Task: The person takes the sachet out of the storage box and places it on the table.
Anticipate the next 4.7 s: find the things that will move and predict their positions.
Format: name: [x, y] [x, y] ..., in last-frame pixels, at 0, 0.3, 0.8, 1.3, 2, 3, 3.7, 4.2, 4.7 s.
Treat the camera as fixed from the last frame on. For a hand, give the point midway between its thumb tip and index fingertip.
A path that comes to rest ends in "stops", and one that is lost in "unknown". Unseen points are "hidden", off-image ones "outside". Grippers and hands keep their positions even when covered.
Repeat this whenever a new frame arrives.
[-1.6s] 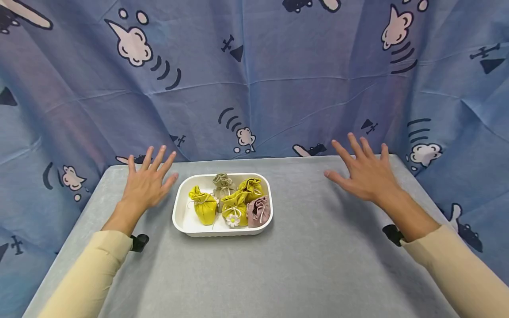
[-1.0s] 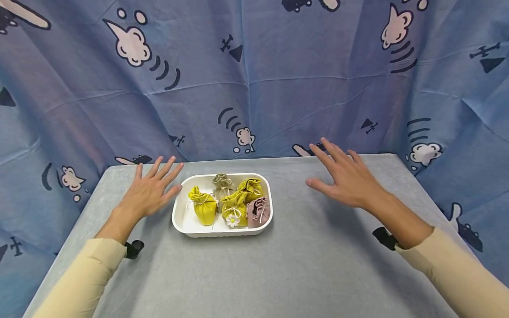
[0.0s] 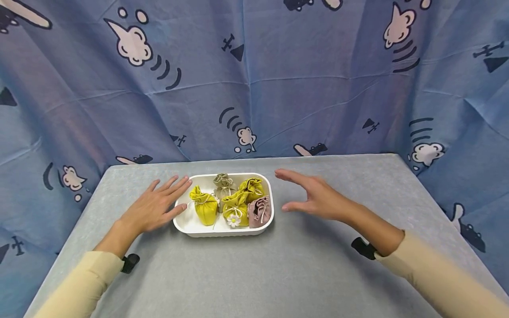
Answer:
pink sachet: [259, 212] [259, 212] [259, 212] [259, 212] [257, 213] [261, 195] [290, 182] [302, 179] [304, 183]
right hand: [286, 190] [279, 196] [269, 204] [264, 204] [261, 207] [268, 185] [298, 171] [311, 168] [313, 172]

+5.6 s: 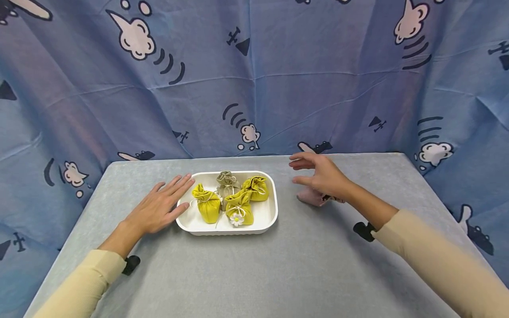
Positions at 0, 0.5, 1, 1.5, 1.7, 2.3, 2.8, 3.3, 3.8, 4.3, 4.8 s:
yellow sachet: [256, 188] [256, 188] [256, 188] [256, 188] [256, 188] [254, 192] [258, 195] [258, 187] [267, 172] [281, 167] [291, 171]
right hand: [299, 171] [273, 177] [262, 180] [260, 181] [259, 182] [259, 187] [261, 186] [264, 178] [273, 164] [287, 156] [297, 160]

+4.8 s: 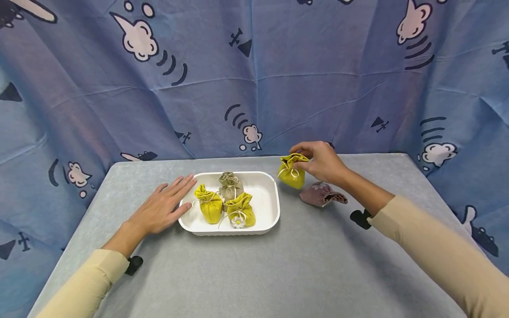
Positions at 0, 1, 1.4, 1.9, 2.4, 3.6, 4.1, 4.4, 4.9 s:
right hand: [299, 161] [299, 167] [298, 165] [279, 164] [258, 184] [240, 212] [242, 212] [244, 204] [251, 192]

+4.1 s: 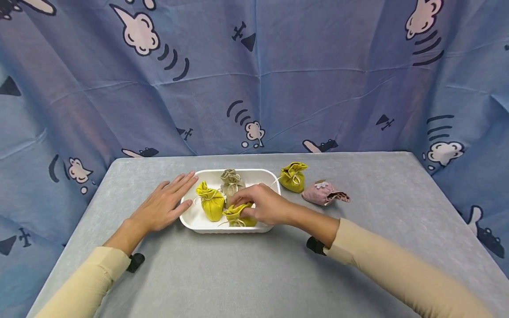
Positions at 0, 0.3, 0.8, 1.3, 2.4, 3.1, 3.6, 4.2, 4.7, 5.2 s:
yellow sachet with daisy: [241, 216] [242, 213] [251, 206] [263, 192] [304, 184] [300, 195] [297, 199] stops
right hand: [244, 210] [247, 203] [254, 191] [266, 176] [312, 166] [309, 180] [308, 179] [290, 171] [269, 171] [253, 172]

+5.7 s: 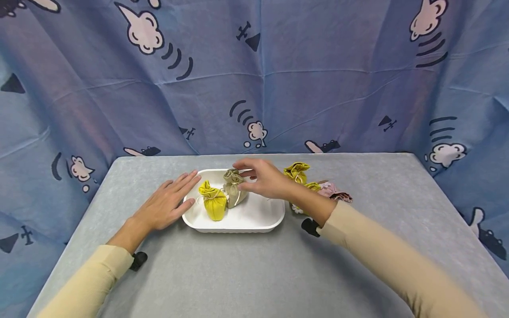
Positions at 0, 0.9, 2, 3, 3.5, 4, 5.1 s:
gray-green sachet: [235, 188] [235, 190] [242, 191] [276, 170] [299, 157] [318, 151] [333, 155]
right hand: [244, 177] [240, 179] [248, 175] [284, 152] [310, 140] [329, 134] [345, 141]

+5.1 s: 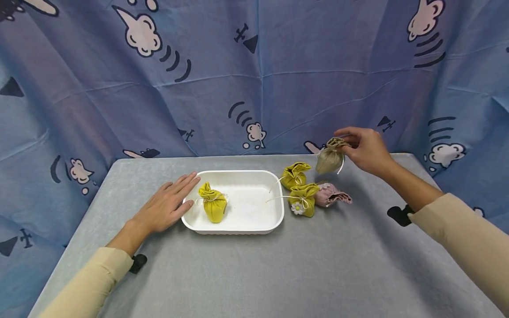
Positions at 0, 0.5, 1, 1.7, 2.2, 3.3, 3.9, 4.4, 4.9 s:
gray-green sachet: [331, 156] [324, 168] [322, 170] stops
right hand: [343, 142] [338, 154] [335, 153] [297, 148] [256, 169] [218, 190] [213, 194] [215, 196] [221, 193]

